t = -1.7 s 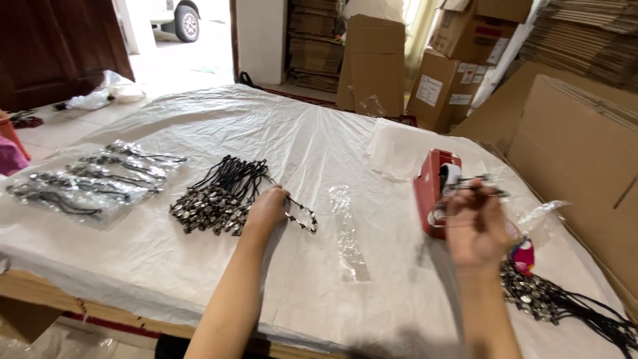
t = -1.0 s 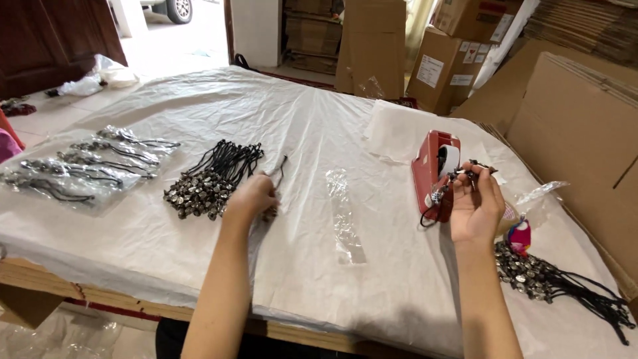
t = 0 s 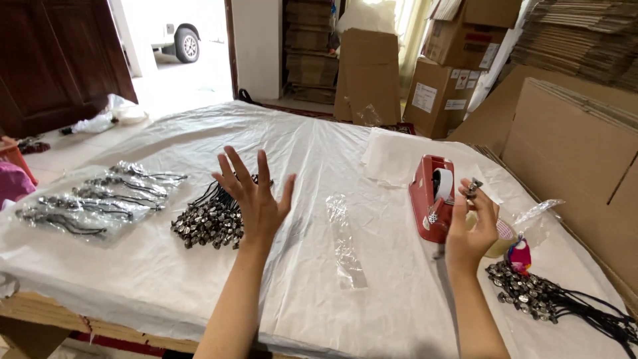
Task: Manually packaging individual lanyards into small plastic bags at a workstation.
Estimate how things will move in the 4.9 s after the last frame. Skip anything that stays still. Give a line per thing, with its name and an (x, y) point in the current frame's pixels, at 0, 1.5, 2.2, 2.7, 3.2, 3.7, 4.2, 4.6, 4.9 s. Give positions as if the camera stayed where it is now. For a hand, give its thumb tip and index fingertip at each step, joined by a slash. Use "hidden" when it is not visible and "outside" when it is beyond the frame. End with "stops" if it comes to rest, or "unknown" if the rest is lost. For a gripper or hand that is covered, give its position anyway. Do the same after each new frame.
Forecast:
black cord lanyard with metal beads: (469, 191) (373, 243) (369, 242) (395, 220) (383, 227) (370, 235) (372, 224) (389, 231) (377, 233)
narrow clear plastic bag: (344, 242) (344, 242) (344, 242) (344, 242) (344, 242) (344, 242) (344, 242) (340, 222) (337, 210)
left hand: (293, 173)/(263, 148) (366, 224)/(367, 213) (362, 216)/(360, 210) (377, 232)/(378, 215) (370, 218)/(369, 204) (372, 221)/(370, 210) (368, 220)/(367, 211) (344, 247)/(347, 229) (349, 253)/(346, 221)
right hand: (459, 196)/(460, 189) (370, 224)/(366, 223) (366, 235)/(364, 229) (409, 206)/(400, 208) (390, 213)/(387, 209) (370, 230)/(375, 221) (373, 218)/(368, 224) (370, 230)/(369, 229) (364, 234)/(361, 232)

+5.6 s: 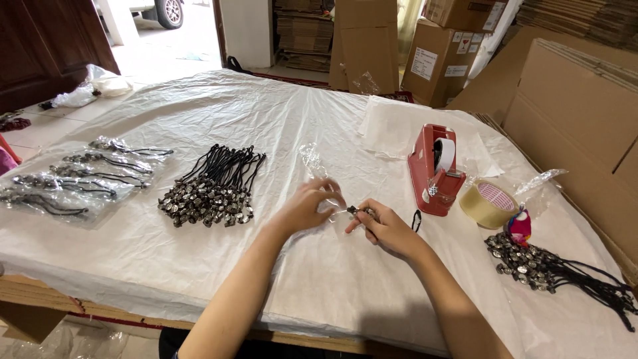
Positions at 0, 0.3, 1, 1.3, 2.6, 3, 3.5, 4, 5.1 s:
black cord lanyard with metal beads: (367, 214) (383, 213) (390, 207) (383, 209) (386, 201) (383, 203) (380, 205) (380, 206) (386, 203)
narrow clear plastic bag: (321, 179) (320, 180) (330, 171) (338, 175) (311, 175) (306, 177) (309, 181) (302, 180) (305, 178)
left hand: (337, 214)/(345, 207) (339, 230)/(343, 215) (345, 192)/(347, 185) (350, 211)/(354, 193) (351, 208)/(347, 204) (350, 206)/(347, 203) (354, 213)/(351, 209) (353, 206)/(352, 200) (349, 199)/(349, 194)
right hand: (360, 212)/(354, 216) (373, 198)/(368, 203) (375, 197)/(365, 185) (358, 203)/(359, 197) (371, 194)/(371, 191) (367, 197)/(367, 191) (368, 201)/(366, 196) (364, 202)/(362, 199) (366, 197)/(367, 190)

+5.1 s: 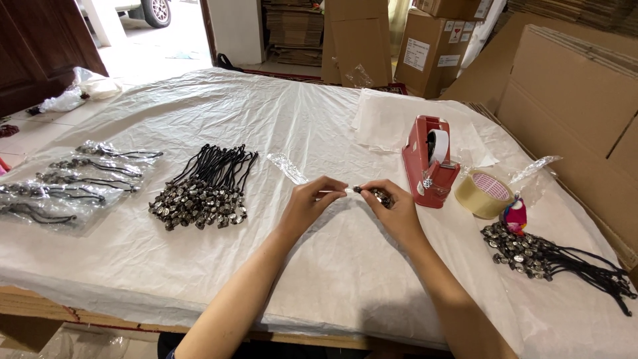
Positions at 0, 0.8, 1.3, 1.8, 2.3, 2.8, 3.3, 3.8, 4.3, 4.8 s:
black cord lanyard with metal beads: (381, 196) (381, 195) (381, 198) (371, 204) (375, 201) (370, 204) (375, 205) (365, 205) (369, 199) (372, 205)
narrow clear plastic bag: (296, 175) (299, 174) (299, 175) (302, 175) (300, 176) (298, 175) (301, 176) (303, 175) (314, 172) (335, 171)
left hand: (343, 194)/(342, 190) (343, 196)/(340, 194) (343, 195)/(339, 193) (348, 201)/(347, 189) (352, 202)/(353, 194) (347, 199)/(347, 190) (350, 202)/(351, 193) (347, 200)/(347, 189) (350, 210)/(351, 188) (347, 207)/(346, 193)
right hand: (360, 192)/(361, 185) (362, 191)/(360, 189) (363, 194)/(362, 191) (350, 200)/(352, 195) (356, 200)/(361, 195) (353, 207)/(355, 196) (355, 204)/(357, 196) (354, 209)/(353, 194) (361, 199)/(359, 185) (360, 202)/(353, 197)

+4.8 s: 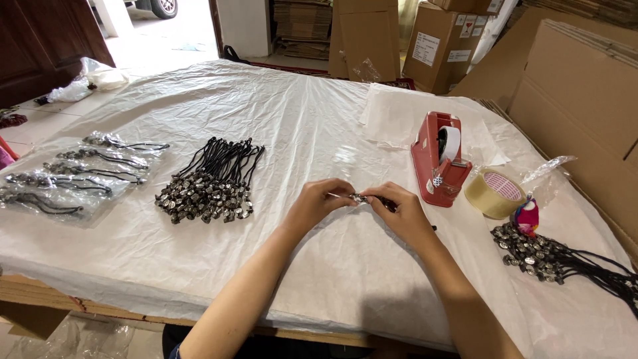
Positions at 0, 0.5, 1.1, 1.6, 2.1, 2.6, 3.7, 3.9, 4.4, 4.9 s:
black cord lanyard with metal beads: (381, 202) (380, 203) (380, 209) (388, 192) (394, 183) (381, 190) (380, 195) (381, 196) (378, 193) (374, 197)
narrow clear plastic bag: (344, 168) (365, 190) (372, 183) (367, 173) (344, 159) (339, 157) (341, 158) (341, 158) (323, 145) (308, 159)
left hand: (356, 204)/(354, 190) (353, 203)/(354, 190) (361, 216)/(364, 191) (364, 225)/(356, 169) (361, 193)/(346, 180) (353, 185)/(354, 180) (356, 188)/(350, 173) (356, 191)/(352, 177) (340, 173)/(339, 164) (350, 183)/(334, 166)
right hand: (368, 200)/(362, 194) (366, 207)/(362, 195) (363, 212)/(358, 204) (377, 189)/(379, 181) (390, 179)/(394, 174) (367, 193)/(375, 180) (360, 191)/(369, 183) (364, 189)/(370, 184) (363, 187)/(371, 185) (359, 191)/(362, 186)

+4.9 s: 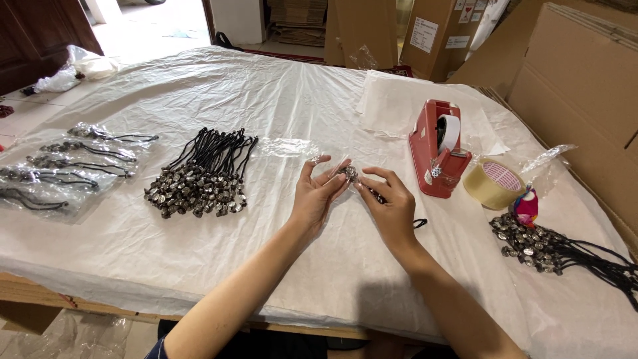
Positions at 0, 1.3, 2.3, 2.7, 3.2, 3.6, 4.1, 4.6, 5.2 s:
black cord lanyard with metal beads: (371, 189) (379, 187) (355, 182) (356, 183) (357, 182) (356, 182) (349, 175) stops
narrow clear plastic bag: (302, 151) (304, 153) (295, 152) (294, 151) (296, 153) (296, 155) (287, 153) (289, 157) (281, 155)
left hand: (346, 176)/(329, 158) (362, 194)/(339, 150) (332, 166)/(319, 152) (335, 168)/(330, 157) (350, 179)/(343, 163) (353, 180)/(349, 165) (339, 168)/(334, 161) (354, 180)/(347, 166) (349, 178)/(342, 164)
right hand: (356, 184)/(358, 178) (363, 184)/(377, 182) (360, 187)/(363, 177) (357, 188)/(359, 178) (363, 185)/(367, 175) (359, 187)/(358, 172) (353, 198)/(354, 168) (364, 184)/(369, 174) (361, 187)/(364, 175)

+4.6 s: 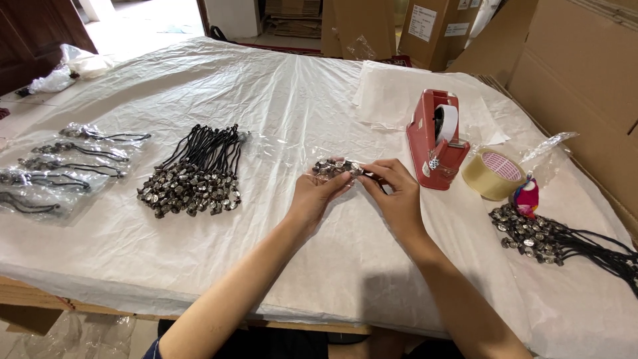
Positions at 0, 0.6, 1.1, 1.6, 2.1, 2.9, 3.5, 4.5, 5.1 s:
black cord lanyard with metal beads: (350, 169) (346, 170) (348, 169) (352, 171) (350, 170) (350, 172) (347, 172) (345, 171) (411, 84)
narrow clear plastic bag: (282, 152) (274, 150) (274, 149) (276, 148) (274, 150) (297, 151) (299, 152) (301, 153) (374, 125)
left hand: (349, 173)/(342, 160) (344, 171)/(336, 157) (348, 173)/(338, 157) (353, 179)/(341, 157) (352, 177)/(338, 155) (350, 177)/(344, 159) (349, 174)/(345, 158) (356, 180)/(349, 162) (329, 172)/(334, 168)
right hand: (359, 178)/(364, 167) (356, 180)/(359, 168) (365, 173)/(365, 166) (363, 179)/(371, 169) (362, 181)/(370, 170) (363, 179)/(372, 168) (361, 179)/(364, 168) (356, 180)/(359, 169) (430, 67)/(423, 63)

